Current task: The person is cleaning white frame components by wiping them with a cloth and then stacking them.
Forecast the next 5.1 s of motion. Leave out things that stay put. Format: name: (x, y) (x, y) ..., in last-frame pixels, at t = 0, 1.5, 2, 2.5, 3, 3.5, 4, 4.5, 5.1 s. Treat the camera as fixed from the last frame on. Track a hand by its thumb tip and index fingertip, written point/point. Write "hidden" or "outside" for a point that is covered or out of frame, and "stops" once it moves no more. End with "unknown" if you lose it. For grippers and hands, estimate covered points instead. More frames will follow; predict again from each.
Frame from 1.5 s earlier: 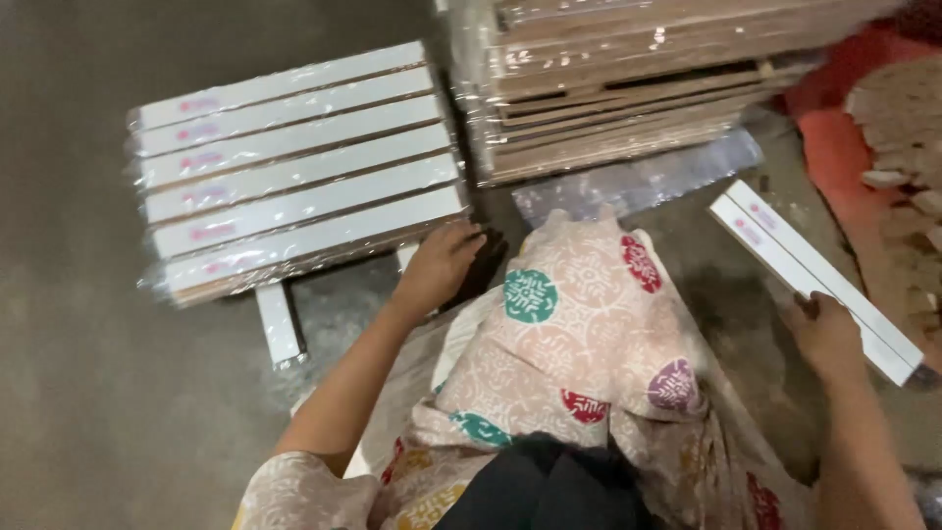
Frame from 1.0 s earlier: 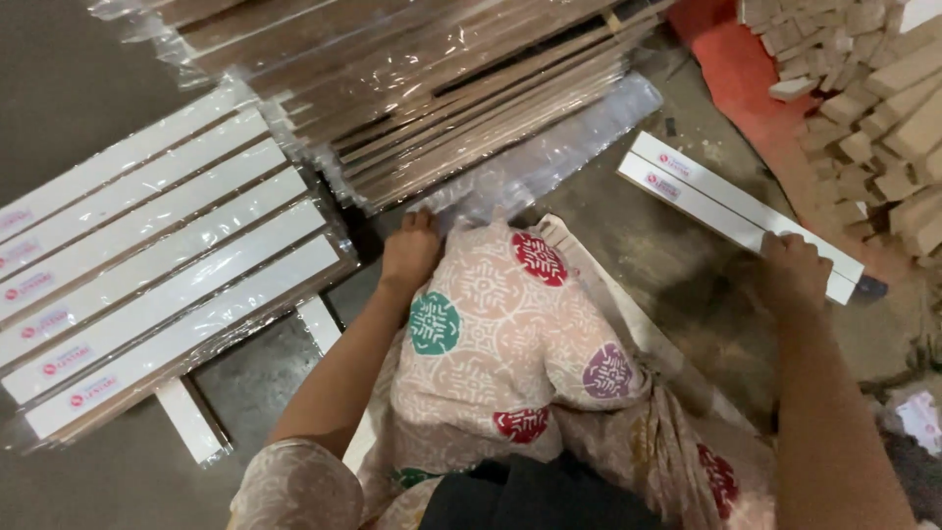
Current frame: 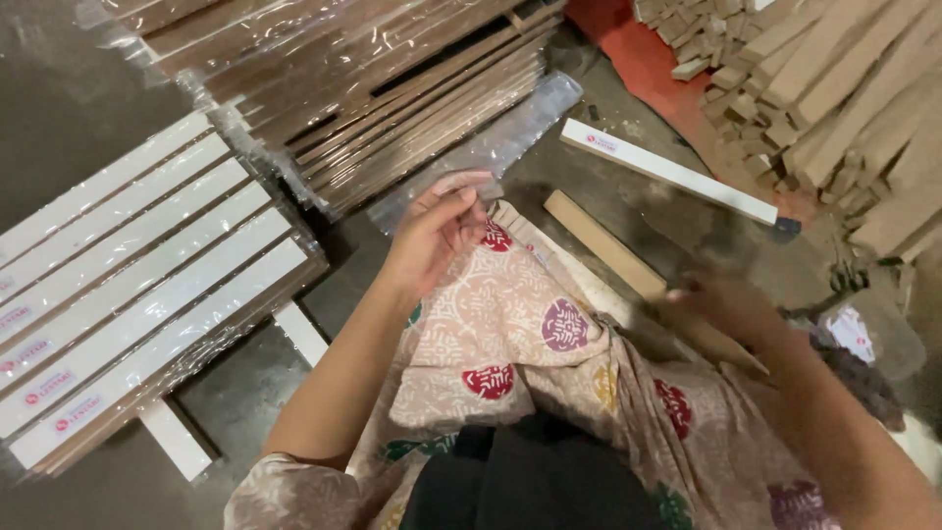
white labeled frame strip: (648, 280) (676, 167) (681, 187) (724, 277) (787, 268) (818, 319) (793, 292) (546, 200) (207, 367)
clear plastic sleeve: (464, 188) (564, 62) (602, 75) (797, 166) outside outside (819, 271) (532, 166) (188, 381)
left hand: (468, 192)/(483, 176) (573, 72)/(555, 36) (626, 133)/(600, 39) (765, 221)/(749, 160) (680, 313)/(682, 288) (726, 309)/(736, 280) (684, 315)/(687, 290) (602, 249)/(594, 219) (248, 335)/(256, 342)
right hand: (688, 296)/(693, 284) (735, 267)/(733, 236) (736, 266)/(743, 236) (804, 225)/(768, 192) outside outside (902, 223)/(844, 214) (645, 265)/(644, 228) (625, 262)/(622, 258)

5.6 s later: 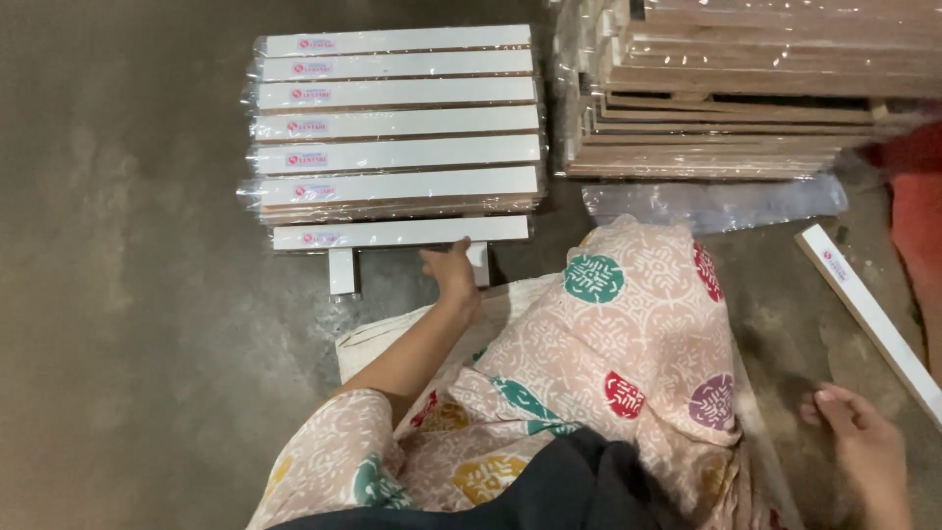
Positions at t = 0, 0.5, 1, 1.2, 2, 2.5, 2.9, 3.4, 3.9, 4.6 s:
white labeled frame strip: (400, 233) (407, 255) stops
white labeled frame strip: (876, 324) (876, 350) (902, 390) (897, 449) outside outside outside (898, 447) outside outside
clear plastic sleeve: (390, 233) (401, 255) stops
clear plastic sleeve: hidden (699, 213) (712, 222) (753, 230) (892, 234) (925, 227) outside outside outside outside
left hand: (466, 241)/(434, 246) (588, 233)/(589, 217) (600, 229)/(589, 221) (704, 200)/(686, 229) (941, 249)/outside outside outside outside outside outside
right hand: (828, 399)/(826, 398) (870, 393)/(897, 397) (935, 441)/outside (931, 499)/outside outside outside outside (809, 466)/(814, 476) outside outside

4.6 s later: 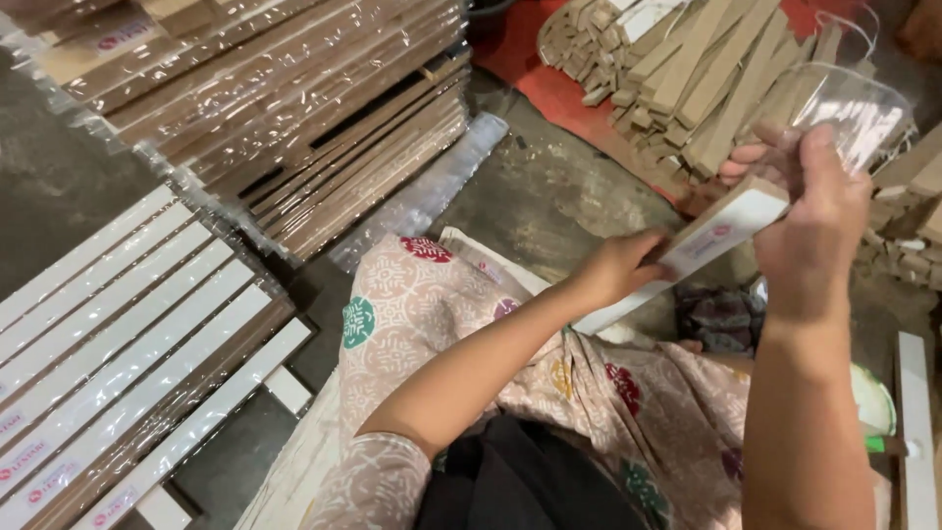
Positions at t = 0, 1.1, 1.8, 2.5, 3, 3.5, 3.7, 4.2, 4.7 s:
white labeled frame strip: (680, 258) (383, 265) (198, 418) (187, 428) (219, 393) stops
clear plastic sleeve: (832, 125) (374, 265) (182, 432) (182, 432) (219, 393) stops
plain white frame strip: hidden hidden hidden hidden hidden hidden hidden (793, 169) (806, 190)
left hand: (669, 279)/(668, 251) (415, 306)/(395, 267) (201, 426)/(194, 393) (228, 406)/(219, 391) (512, 245)/(527, 211) (527, 248)/(537, 237) (535, 250)/(546, 239) (542, 261)/(553, 254) (544, 266)/(550, 261)
right hand: (822, 136)/(762, 131) (500, 296)/(486, 258) (444, 284)/(423, 256) (641, 297)/(636, 281) (719, 276)/(725, 276) (744, 234)/(757, 230) (748, 221)/(758, 226) (761, 224)/(769, 216) (770, 240)/(767, 246)

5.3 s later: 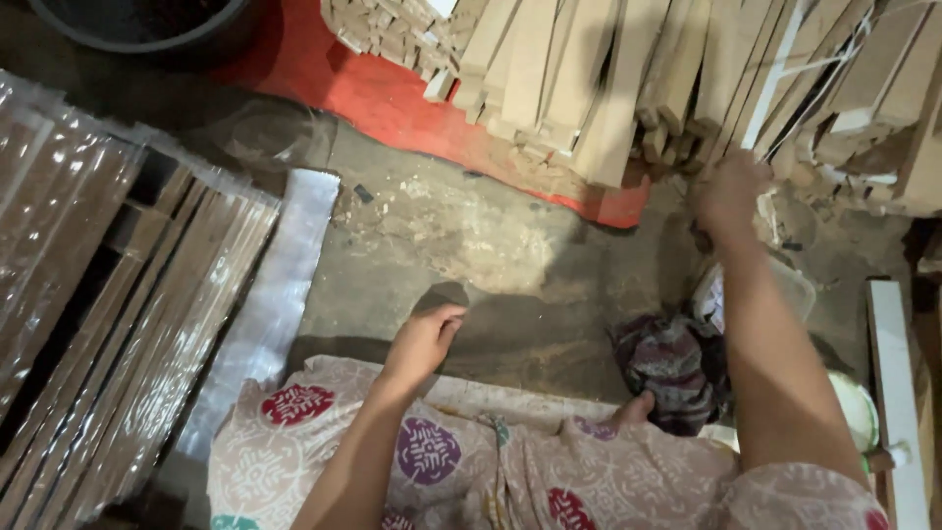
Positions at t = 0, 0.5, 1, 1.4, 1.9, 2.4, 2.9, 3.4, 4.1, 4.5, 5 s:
plain white frame strip: (768, 81) (765, 112) (705, 174) (518, 281) (485, 315) (467, 348) (478, 321) (485, 329) (529, 419) (515, 472) (502, 445)
dark patterned cloth: (670, 368) (670, 368) (670, 368) (670, 368) (670, 368) (682, 337) (607, 395) (612, 422) (546, 413) (607, 351) (620, 382)
left hand: (455, 327)/(465, 314) (451, 328)/(460, 315) (495, 350)/(505, 329) (538, 385)/(521, 329) (516, 354)/(514, 351) (452, 396)/(490, 368) (538, 337)/(518, 332) (525, 339)/(523, 327) outside/(496, 465) outside/(457, 518) outside/(422, 476)
right hand: (723, 164)/(738, 153) (762, 147)/(745, 167) (693, 268)/(671, 265) (562, 401)/(548, 361) (527, 423)/(534, 349) (740, 352)/(756, 354) (602, 404)/(618, 366) (607, 400)/(641, 381) (542, 395)/(543, 370) (662, 266)/(651, 266) (662, 290)/(658, 276)

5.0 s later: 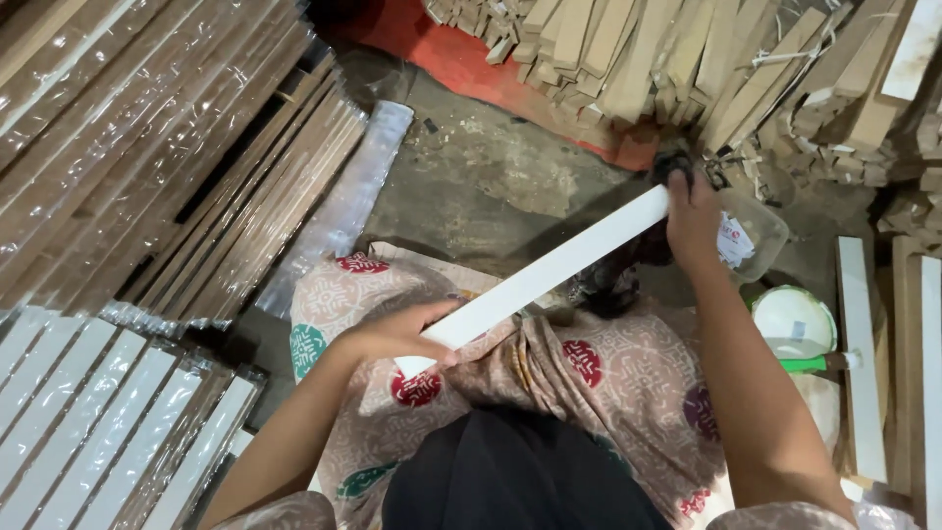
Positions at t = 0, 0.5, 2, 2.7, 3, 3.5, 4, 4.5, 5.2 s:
plain white frame strip: (537, 280) (575, 236) (524, 227) (524, 227) stops
dark patterned cloth: (633, 250) (653, 254) (637, 278) stops
left hand: (451, 356)/(467, 307) (458, 307)/(471, 255) (471, 226)/(478, 214) stops
right hand: (673, 176)/(670, 176) (706, 177)/(689, 186) (717, 119)/(716, 135) (753, 128)/(752, 135) (735, 119)/(742, 117) (755, 124)/(746, 135) (735, 60)/(740, 56) (722, 61)/(715, 81) (660, 75)/(668, 65)

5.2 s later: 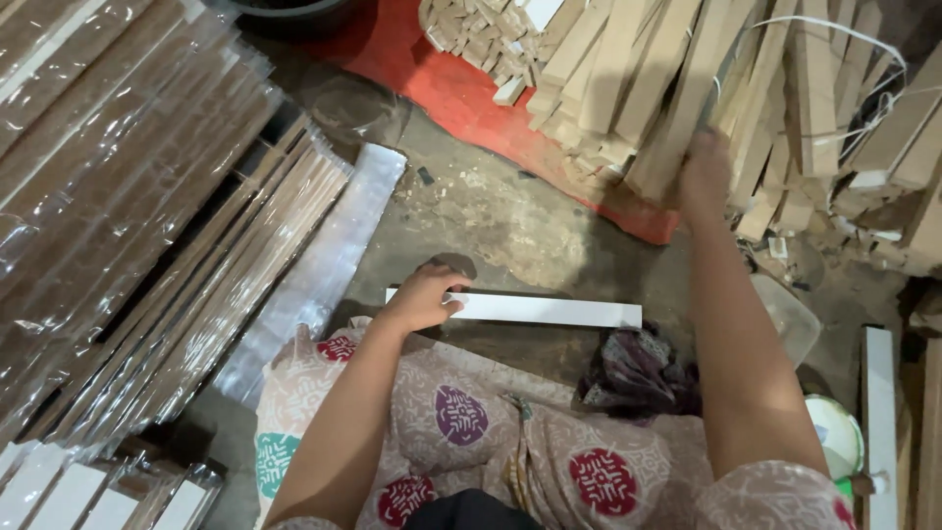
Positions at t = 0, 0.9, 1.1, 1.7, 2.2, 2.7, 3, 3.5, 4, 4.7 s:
bunch of brown wooden strips: hidden hidden hidden (677, 4) (725, 39) (723, 30) (746, 60) (818, 235) hidden hidden
brown wooden strip: hidden hidden hidden hidden hidden hidden hidden (717, 83) (717, 83) (759, 104)
right hand: (695, 146)/(704, 133) (790, 187)/(807, 179) (676, 89)/(690, 69) (563, 55)/(601, 4) (729, 96)/(719, 95) (641, 63)/(724, 1) (726, 69)/(739, 86) (835, 267)/(805, 242) (801, 126)/(841, 115) (755, 158)/(749, 171)

